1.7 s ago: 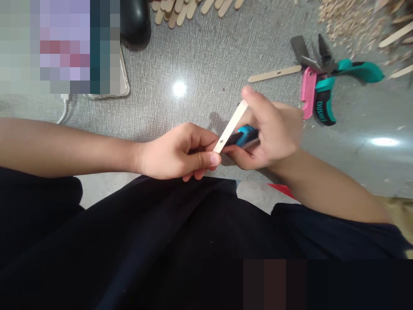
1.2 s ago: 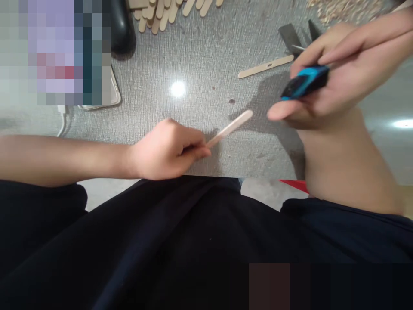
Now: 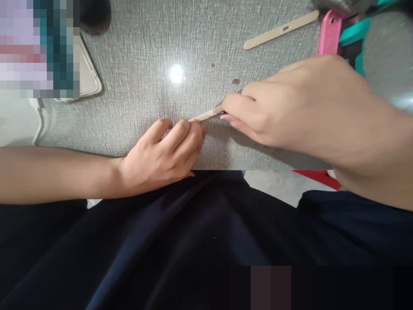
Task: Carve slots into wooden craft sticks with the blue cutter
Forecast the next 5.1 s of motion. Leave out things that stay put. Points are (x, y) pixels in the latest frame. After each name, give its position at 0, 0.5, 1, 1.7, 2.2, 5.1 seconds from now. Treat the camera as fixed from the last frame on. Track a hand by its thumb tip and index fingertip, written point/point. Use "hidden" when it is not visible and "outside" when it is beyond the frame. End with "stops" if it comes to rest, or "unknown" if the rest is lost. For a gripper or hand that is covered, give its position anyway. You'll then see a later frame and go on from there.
left hand: (192, 161)/(202, 136) (191, 158)/(199, 139) (191, 159)/(202, 138) (199, 157)/(198, 139) (201, 163)/(194, 142) (194, 147)/(203, 133)
right hand: (230, 104)/(253, 117) (222, 111)/(254, 116) unknown

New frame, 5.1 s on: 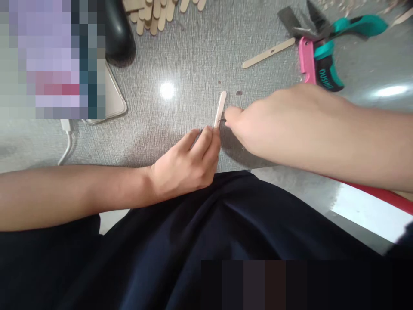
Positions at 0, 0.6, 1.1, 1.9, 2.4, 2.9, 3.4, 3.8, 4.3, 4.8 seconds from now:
wooden craft stick: (219, 116) (222, 114) (221, 114) (220, 113) (217, 113) (219, 108) (212, 59) (209, 68) (207, 70) (209, 72)
blue utility cutter: hidden (229, 120) (228, 124) (223, 127) (223, 119) (222, 108) (222, 94) (226, 103) (229, 96) (229, 100)
left hand: (211, 153)/(217, 139) (211, 155)/(221, 136) (211, 151)/(219, 135) (209, 157)/(221, 139) (211, 154)/(221, 136) (231, 172)/(211, 161) (236, 81)/(199, 104) (223, 91)/(203, 119) (211, 98)/(196, 121) (212, 101)/(197, 123)

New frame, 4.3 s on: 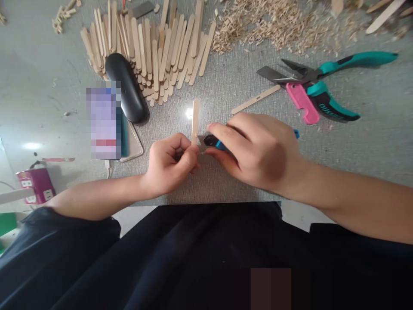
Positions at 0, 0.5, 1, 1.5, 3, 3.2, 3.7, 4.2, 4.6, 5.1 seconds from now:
wooden craft stick: (196, 127) (196, 130) (199, 131) (198, 131) (203, 133) (206, 133) (207, 133) (207, 131) (209, 131) (211, 127)
left hand: (200, 146)/(190, 162) (201, 149)/(191, 164) (201, 151)/(190, 167) (202, 152)/(188, 166) (199, 156)/(185, 166) (199, 153)/(187, 165) (199, 149)/(184, 163) (199, 143)/(182, 162) (203, 146)/(188, 163) (206, 144)/(190, 161)
right hand: (208, 148)/(212, 127) (210, 154)/(208, 133) (213, 152)/(212, 129) (209, 150)/(211, 130) (215, 150)/(216, 141) (212, 149)/(217, 142) (215, 145)/(216, 137) (215, 148)/(222, 137) (213, 148)/(217, 138) (214, 151)/(214, 143)

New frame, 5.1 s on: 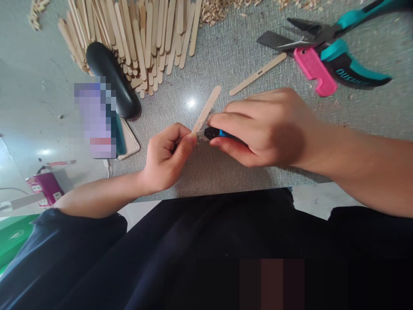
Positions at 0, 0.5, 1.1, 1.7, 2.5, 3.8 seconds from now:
wooden craft stick: (205, 113) (202, 113) (200, 114) (201, 114) (194, 110) (201, 121)
blue utility cutter: (218, 133) (216, 132) (230, 116) (218, 132) (234, 101) (230, 100)
teal-handled pliers: (330, 34) (330, 34) (330, 34) (330, 34) (330, 34) (350, 11)
left hand: (200, 133)/(186, 153) (201, 133)/(186, 152) (198, 133)/(185, 154) (199, 134)/(185, 153) (194, 129)/(185, 148) (184, 136)/(175, 138)
right hand: (211, 139)/(213, 131) (210, 136)/(212, 128) (213, 125)/(214, 112) (209, 137)/(211, 128) (214, 113)/(217, 101) (320, 55)/(320, 27)

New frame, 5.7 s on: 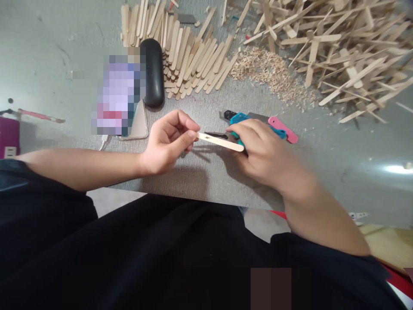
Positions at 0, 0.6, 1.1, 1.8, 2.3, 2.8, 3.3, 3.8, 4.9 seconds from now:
wooden craft stick: (218, 141) (212, 148) (225, 131) (222, 120) (210, 127) (208, 126) (206, 139) (202, 139) (218, 135)
teal-handled pliers: (232, 138) (232, 149) (240, 145) (239, 134) (235, 137) (236, 140) (233, 144) (231, 147) (242, 143)
left hand: (212, 133)/(192, 134) (212, 136)/(191, 136) (217, 149)/(200, 145) (218, 138)/(199, 140) (220, 147)/(204, 150) (213, 134)/(199, 132) (212, 124)/(191, 132) (209, 127)/(189, 136) (213, 133)/(195, 147)
right hand: (226, 146)/(220, 135) (226, 154)/(221, 150) (223, 146)/(227, 145) (237, 139)/(229, 131) (229, 138)/(229, 127) (228, 144)/(227, 142) (220, 148)/(224, 146) (219, 151)/(220, 146) (238, 144)/(234, 142)

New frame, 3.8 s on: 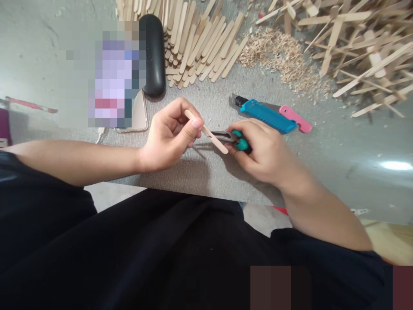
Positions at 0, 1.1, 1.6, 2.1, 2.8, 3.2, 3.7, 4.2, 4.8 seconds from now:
wooden craft stick: (206, 132) (225, 127) (226, 131) (224, 148) (225, 143) (225, 148) (229, 138) (223, 146) (220, 142)
teal-handled pliers: (236, 140) (248, 136) (251, 134) (247, 146) (243, 141) (242, 145) (240, 142) (239, 144) (243, 152)
left hand: (217, 118)/(192, 129) (219, 125)/(198, 140) (220, 127)/(207, 142) (219, 136)/(204, 145) (223, 136)/(202, 145) (220, 138)/(206, 144) (230, 153)/(205, 156) (215, 142)/(201, 148) (211, 136)/(199, 145)
right hand: (223, 145)/(224, 139) (243, 137)/(239, 136) (243, 135)/(234, 134) (232, 151)/(227, 147) (231, 146)/(221, 135) (235, 148)/(219, 137) (229, 141)/(216, 125) (235, 147)/(219, 136) (231, 151)/(224, 152)

